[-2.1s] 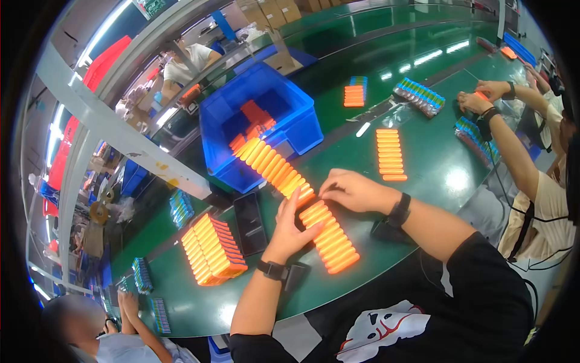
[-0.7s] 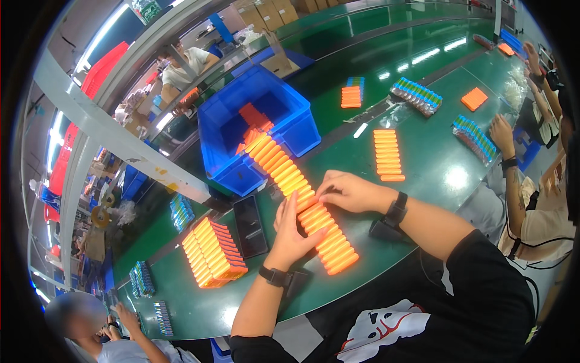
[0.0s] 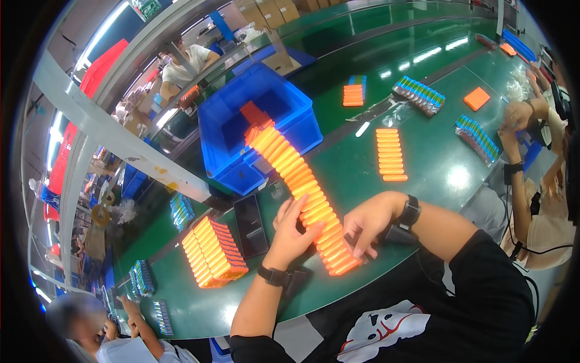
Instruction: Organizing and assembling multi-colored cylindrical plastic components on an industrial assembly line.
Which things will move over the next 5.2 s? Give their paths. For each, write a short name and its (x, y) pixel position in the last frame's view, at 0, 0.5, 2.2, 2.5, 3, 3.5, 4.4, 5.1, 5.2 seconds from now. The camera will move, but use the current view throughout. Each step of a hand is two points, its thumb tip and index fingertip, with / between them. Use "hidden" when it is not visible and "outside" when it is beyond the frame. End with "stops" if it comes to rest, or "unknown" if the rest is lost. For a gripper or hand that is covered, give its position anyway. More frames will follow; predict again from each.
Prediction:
long strip of orange foam darts: (298, 179) (283, 171) (284, 171) (271, 161) (295, 180) (290, 170) (291, 181) (283, 169) (273, 161)
small black cutter blade: (349, 240) (319, 204) (322, 201) (332, 186) (348, 234) (331, 191) (349, 238) (322, 200) (331, 187)
left hand: (317, 225)/(300, 195) (318, 227)/(298, 194) (317, 220)/(294, 183) (314, 218)/(290, 183) (314, 221)/(292, 188) (319, 225)/(299, 194) stops
right hand: (356, 257)/(359, 261) (316, 213)/(311, 209) (319, 207)/(314, 205) (328, 194)/(324, 193) (351, 249)/(353, 254) (323, 202)/(319, 204) (354, 255)/(355, 259) (322, 207)/(316, 204) (328, 198)/(323, 195)

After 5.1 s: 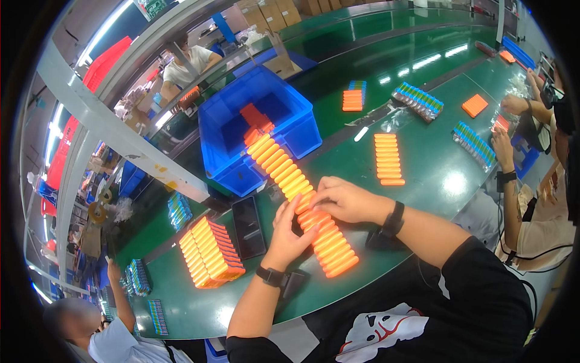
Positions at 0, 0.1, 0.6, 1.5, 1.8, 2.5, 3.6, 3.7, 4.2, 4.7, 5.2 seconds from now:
long strip of orange foam darts: (284, 171) (274, 162) (289, 184) (275, 162) (287, 167) (292, 178) (277, 161) (277, 160) (296, 186) (287, 173) (287, 166)
small black cutter blade: (322, 201) (331, 189) (346, 232) (331, 188) (333, 193) (334, 196) (334, 182) (334, 181) (345, 235) (323, 200) (334, 191)
left hand: (316, 228)/(298, 195) (316, 227)/(297, 194) (312, 226)/(293, 195) (317, 227)/(298, 194) (322, 242)/(307, 203) (318, 230)/(301, 199) (315, 231)/(294, 195) (316, 233)/(296, 196) (315, 225)/(299, 194) (319, 231)/(299, 195) (323, 240)/(308, 200)
right hand: (321, 208)/(315, 205) (327, 199)/(322, 197) (348, 250)/(352, 256) (327, 198)/(323, 197) (327, 203)/(325, 208) (328, 209)/(326, 214) (329, 193)/(324, 192) (329, 192)/(324, 191) (350, 255)/(353, 259) (317, 208)/(312, 204) (328, 200)/(324, 203)

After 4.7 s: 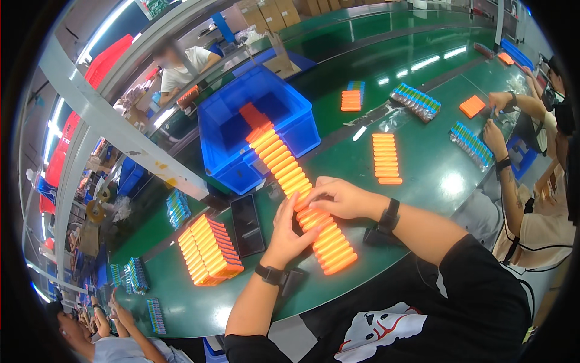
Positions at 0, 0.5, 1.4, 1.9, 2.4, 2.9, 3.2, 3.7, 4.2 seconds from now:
long strip of orange foam darts: (285, 172) (285, 164) (289, 173) (290, 165) (297, 187) (288, 173) (287, 163) (295, 183) (287, 173)
small black cutter blade: (321, 198) (332, 188) (319, 200) (331, 190) (350, 237) (322, 196) (335, 184) (349, 238) (321, 198)
left hand: (316, 229)/(296, 194) (320, 238)/(306, 198) (316, 231)/(296, 195) (320, 241)/(307, 200) (310, 222)/(298, 198) (313, 222)/(296, 191) (318, 233)/(307, 198) (314, 222)/(298, 196) (315, 224)/(296, 192)
right hand: (315, 206)/(310, 202) (326, 198)/(321, 201) (316, 205)/(310, 203) (327, 203)/(324, 207) (355, 251)/(356, 254) (319, 203)/(313, 200) (328, 196)/(325, 201) (355, 252)/(357, 257) (318, 205)/(313, 201)

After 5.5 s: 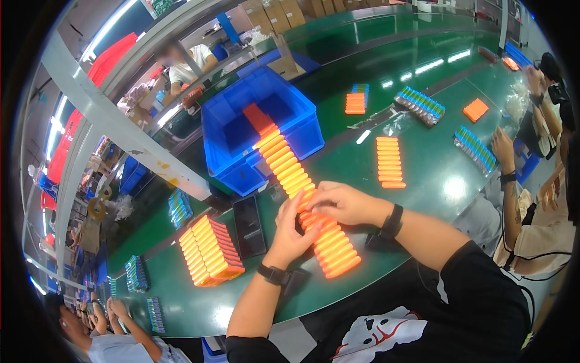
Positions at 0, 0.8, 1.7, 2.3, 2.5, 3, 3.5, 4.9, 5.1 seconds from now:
long strip of orange foam darts: (289, 172) (299, 182) (289, 165) (295, 173) (294, 174) (295, 173) (295, 174) hidden (293, 174)
small black cutter blade: (323, 204) (349, 236) (336, 182) (335, 193) (333, 195) (335, 197) (335, 200) hidden (334, 202)
left hand: (318, 226)/(300, 192) (318, 228)/(303, 198) (318, 232)/(305, 199) (259, 219)/(245, 202) (262, 219)/(247, 203) (273, 246)/(251, 224) (270, 249)/(250, 231) stops
right hand: (318, 210)/(313, 206) (353, 253)/(357, 258) (328, 190)/(325, 192) (328, 203)/(325, 207) (327, 206)/(324, 209) (327, 211)/(325, 213) (328, 212)/(327, 215) unknown

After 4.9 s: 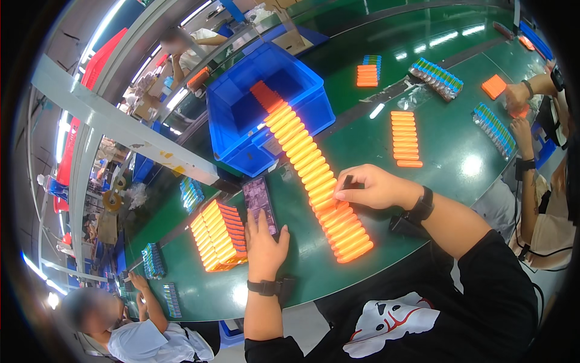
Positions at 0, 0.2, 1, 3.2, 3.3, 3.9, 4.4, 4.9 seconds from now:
long strip of orange foam darts: hidden (302, 154) (304, 156) (310, 167) (310, 167) (299, 149) (298, 150) (300, 143)
small black cutter blade: hidden (346, 183) (346, 183) (366, 220) (365, 220) (351, 169) (335, 187) (352, 177)
left hand: (284, 230)/(261, 212) (285, 229)/(262, 211) (282, 227)/(252, 215) (327, 204)/(305, 168) (328, 206)/(309, 170) (331, 207)/(318, 174) (333, 211)/(312, 170) (342, 239)/(324, 184)

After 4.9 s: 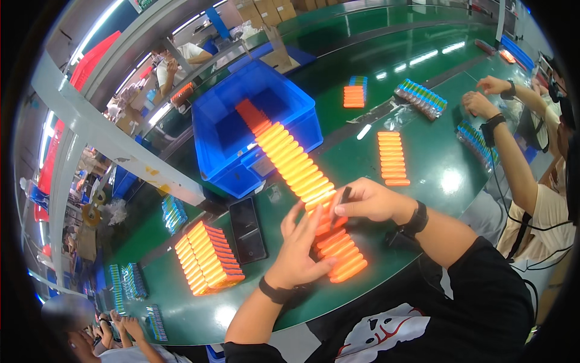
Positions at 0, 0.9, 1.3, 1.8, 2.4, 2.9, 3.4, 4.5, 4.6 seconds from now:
long strip of orange foam darts: (292, 163) (290, 169) (276, 160) (306, 189) (295, 177) (281, 165) (303, 195) (293, 168) (294, 167)
small black cutter blade: (344, 197) (332, 203) (339, 189) (356, 232) (337, 200) (342, 184) (360, 242) (343, 194) (345, 194)
left hand: (335, 258)/(316, 204) (321, 229)/(303, 192) (318, 231)/(300, 191) (320, 232)/(299, 194) (319, 231)/(302, 197) (317, 232)/(296, 194) (315, 227)/(299, 194) (333, 250)/(324, 206) (332, 248)/(321, 205)
right hand: (339, 207)/(332, 212) (326, 214)/(321, 210) (335, 198)/(330, 195) (356, 246)/(357, 251) (328, 211)/(321, 209) (335, 196)/(331, 195) (366, 259)/(367, 263) (338, 207)/(332, 213) (340, 211)/(336, 217)

